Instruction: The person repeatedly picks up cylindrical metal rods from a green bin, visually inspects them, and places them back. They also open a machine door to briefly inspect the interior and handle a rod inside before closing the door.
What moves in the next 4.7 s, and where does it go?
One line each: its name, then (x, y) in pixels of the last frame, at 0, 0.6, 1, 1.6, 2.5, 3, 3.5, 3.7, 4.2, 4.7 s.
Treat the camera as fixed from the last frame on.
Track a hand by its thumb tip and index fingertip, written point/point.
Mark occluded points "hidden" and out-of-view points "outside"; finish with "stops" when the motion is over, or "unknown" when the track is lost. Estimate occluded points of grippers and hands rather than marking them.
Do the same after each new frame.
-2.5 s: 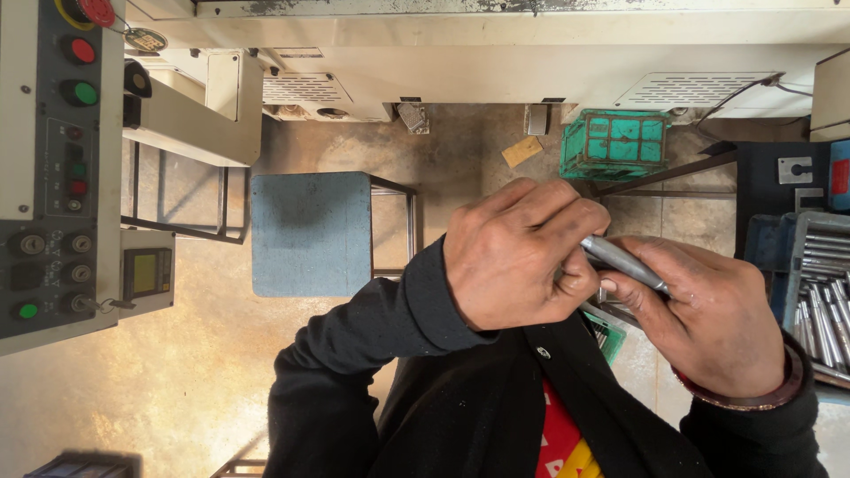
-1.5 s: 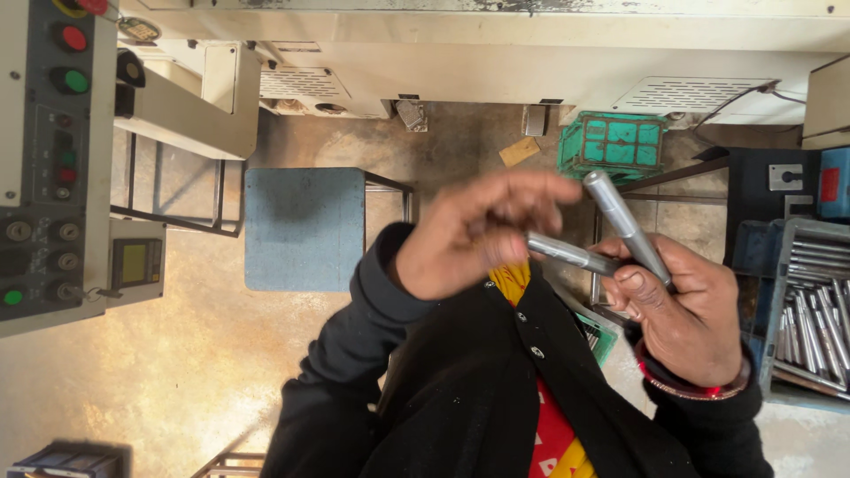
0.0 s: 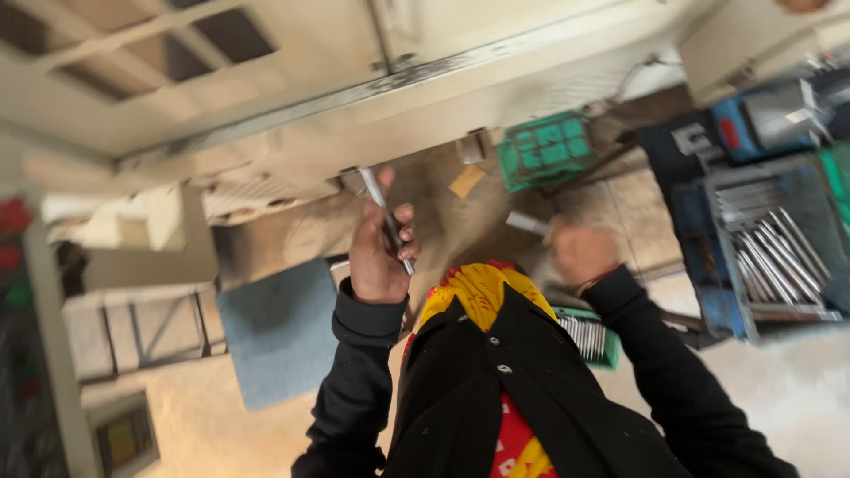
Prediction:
cylindrical steel rod: (386, 220) (513, 93) (545, 40) (553, 26) (553, 31) (557, 29) (555, 33) (554, 34) (552, 37) (551, 29)
cylindrical steel rod: (538, 227) (749, 166) (801, 123) (804, 116) (818, 121) (825, 121) (833, 125) (837, 123) (842, 119) (833, 113)
left hand: (373, 205)/(387, 173) (517, 115)/(528, 87) (540, 54)/(551, 33) (547, 36)/(555, 17) (549, 39)/(565, 15) (550, 40)/(565, 16) (547, 43)/(561, 21) (547, 45)/(560, 22) (544, 48)/(558, 26) (547, 37)/(553, 24)
right hand: (556, 245)/(555, 241) (724, 163)/(730, 154) (781, 122)/(785, 119) (773, 116)/(782, 119) (786, 118)/(791, 122) (794, 117)/(799, 124) (798, 121)/(806, 126) (801, 120)/(811, 128) (806, 115)/(816, 122) (811, 104)/(810, 113)

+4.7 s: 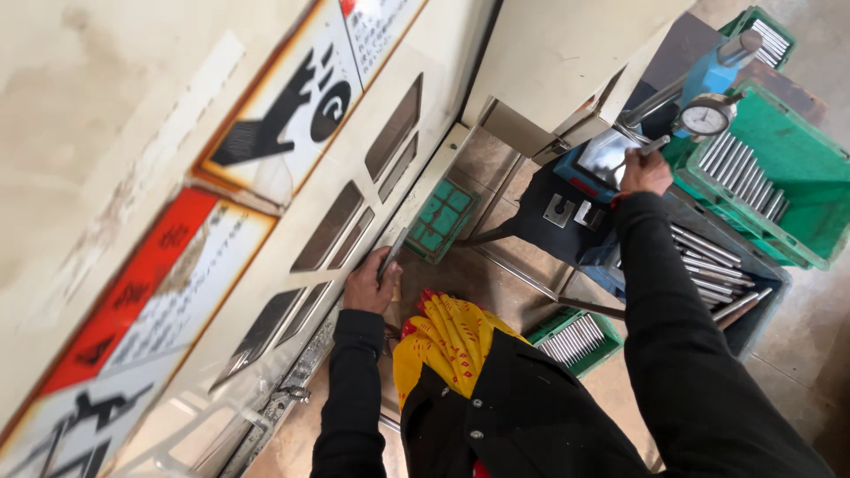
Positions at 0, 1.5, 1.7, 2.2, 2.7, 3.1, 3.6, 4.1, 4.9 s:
cylindrical steel rod: (649, 149) (655, 163) (652, 158) (652, 160) (660, 154) (666, 145) (672, 144) (674, 142) (660, 144)
left hand: (394, 264)/(390, 249) (403, 255)/(402, 240) stops
right hand: (629, 151)/(633, 153) (636, 170)/(642, 163) (633, 168)/(640, 163) (629, 169)/(636, 165) (634, 161)/(642, 158) (641, 155)/(647, 151) (643, 153)/(652, 149) (645, 152)/(654, 147) (630, 147)/(654, 136)

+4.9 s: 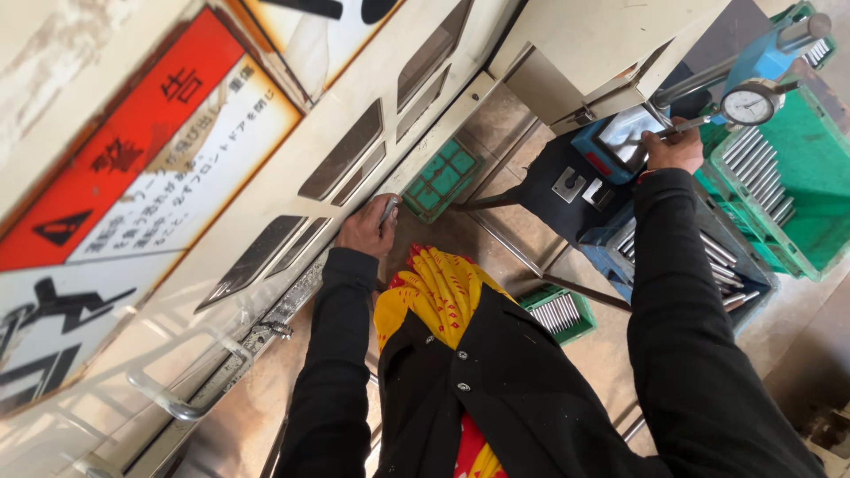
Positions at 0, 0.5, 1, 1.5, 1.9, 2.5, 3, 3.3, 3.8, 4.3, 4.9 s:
cylindrical steel rod: (388, 212) (380, 198) (449, 317) (510, 308) (635, 268) (687, 225) (693, 225) (685, 234) (649, 319) (622, 354) (626, 321)
cylindrical steel rod: (679, 129) (505, 223) (455, 297) (519, 308) (646, 262) (698, 221) (707, 224) (704, 229) (682, 308) (636, 336) (631, 312)
metal gauge plate with keyhole slot: (568, 185) (568, 185) (568, 185) (568, 185) (568, 185) (568, 185) (566, 209) (558, 227) (611, 305) (610, 342) (567, 316)
left hand: (392, 213)/(395, 197) (388, 195)/(392, 194) (429, 274)/(449, 268) (501, 284)/(512, 280) (570, 206)/(524, 204) (587, 178)/(535, 175) (573, 201)/(535, 181) (555, 220)/(556, 213) (603, 288)/(617, 295) (595, 321)/(608, 324) (548, 302)/(563, 303)
right hand: (647, 128)/(673, 119) (498, 228)/(493, 225) (455, 319)/(458, 302) (517, 319)/(513, 306) (637, 263)/(627, 268) (691, 231)/(681, 230) (701, 226)/(686, 226) (693, 236)/(682, 236) (665, 319)/(654, 314) (630, 358)/(625, 349) (630, 350)/(625, 319)

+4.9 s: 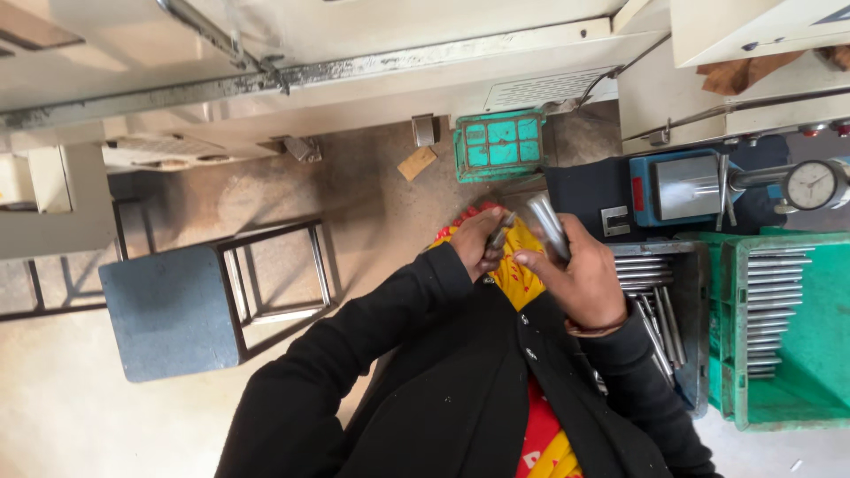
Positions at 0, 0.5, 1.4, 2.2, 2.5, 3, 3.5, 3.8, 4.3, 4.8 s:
cylindrical steel rod: (546, 234) (543, 246) (547, 247) (672, 310) (713, 331) (718, 324) (650, 302) (651, 282) (619, 255) (612, 258)
cylindrical steel rod: (556, 228) (583, 235) (600, 241) (693, 331) (719, 334) (724, 326) (665, 298) (668, 272) (646, 241) (631, 242)
metal gauge plate with keyhole slot: (501, 232) (536, 244) (525, 241) (553, 218) (622, 194) stops
U-shaped metal gauge: (615, 220) (615, 220) (615, 220) (615, 220) (615, 220) (589, 229) (566, 226) (550, 224) (586, 247) (581, 250)
left hand: (496, 211)/(507, 222) (532, 210)/(545, 231) (526, 223)/(536, 229) (554, 200)/(552, 202) (622, 208)/(628, 199) (590, 231)/(601, 220) (586, 221)/(574, 207) (561, 214)/(570, 220) (595, 225)/(608, 236) (588, 224)/(603, 235)
right hand: (527, 257)/(546, 235) (554, 249)/(553, 249) (562, 251)/(553, 235) (672, 293)/(656, 313) (702, 310)/(685, 317) (706, 306)/(689, 314) (663, 293)/(656, 270) (659, 273)/(658, 245) (624, 255)/(628, 241) (617, 259)/(614, 251)

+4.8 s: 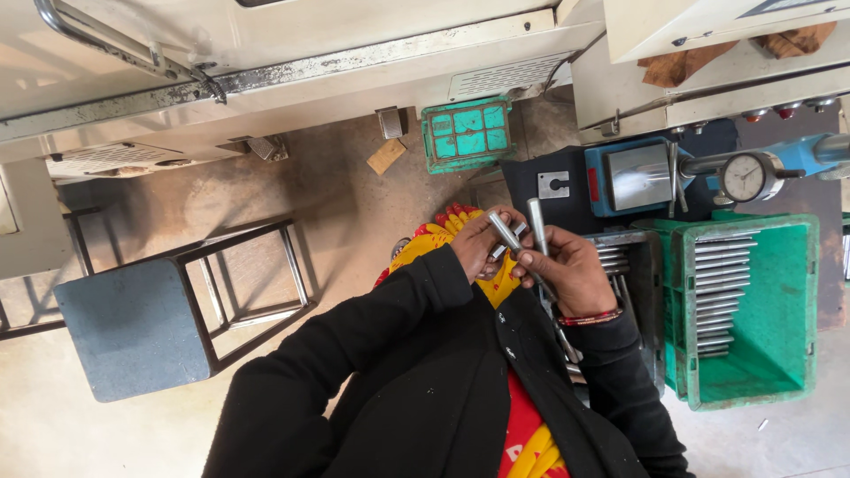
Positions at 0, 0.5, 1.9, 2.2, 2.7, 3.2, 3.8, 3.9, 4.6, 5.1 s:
cylindrical steel rod: (521, 252) (518, 252) (518, 250) (521, 252) (570, 263) (615, 274) (506, 261) (476, 267) (276, 305) (256, 311)
cylindrical steel rod: (539, 236) (543, 234) (534, 238) (542, 233) (587, 255) (630, 275) (522, 258) (492, 263) (284, 293) (258, 308)
U-shaped metal gauge: (507, 242) (508, 243) (503, 245) (512, 246) (498, 240) (565, 222) (518, 233) (507, 236) (357, 271) (357, 271)
left hand: (503, 217)/(518, 228) (504, 217)/(520, 230) (501, 219)/(518, 225) (507, 223)/(526, 234) (505, 218)/(516, 227) (560, 216)/(565, 212) (487, 216)/(525, 212) (449, 229)/(491, 222) (224, 292)/(201, 228) (215, 330)/(180, 299)
right hand: (525, 254)/(524, 245) (525, 248)/(523, 245) (522, 262)/(524, 240) (527, 257)/(533, 246) (599, 278)/(585, 303) (626, 269)/(610, 262) (535, 257)/(500, 248) (507, 260)/(473, 255) (315, 315)/(302, 280) (289, 319)/(271, 271)

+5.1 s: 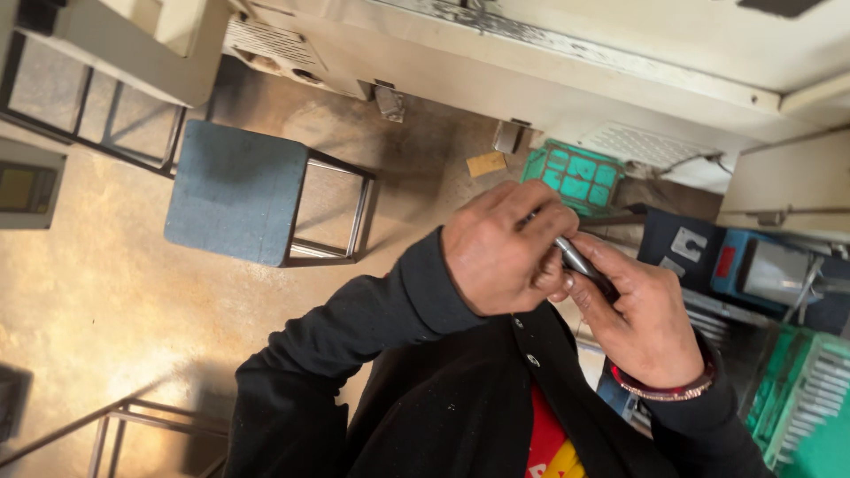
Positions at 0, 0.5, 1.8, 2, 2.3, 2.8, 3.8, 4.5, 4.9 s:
cylindrical steel rod: (570, 265) (562, 262) hidden hidden hidden (641, 213) (695, 189) (704, 159) (675, 166)
cylindrical steel rod: (582, 263) (578, 255) (572, 256) (572, 253) (575, 253) (659, 203) (717, 175) (740, 144) (753, 148)
left hand: (556, 265)/(565, 227) (539, 235)/(569, 210) (540, 247)/(550, 222) (543, 244)/(550, 218) (544, 240)/(559, 211) (637, 178)/(675, 162) (722, 123)/(756, 130) (718, 178)/(715, 118) (684, 166)/(702, 127)
right hand: (570, 284)/(570, 237) (571, 277)/(562, 229) (564, 273)/(554, 228) (565, 272)/(554, 227) (566, 271)/(559, 228) (671, 210)/(630, 189) (719, 180)/(673, 167) (737, 154)/(723, 122) (770, 146)/(710, 126)

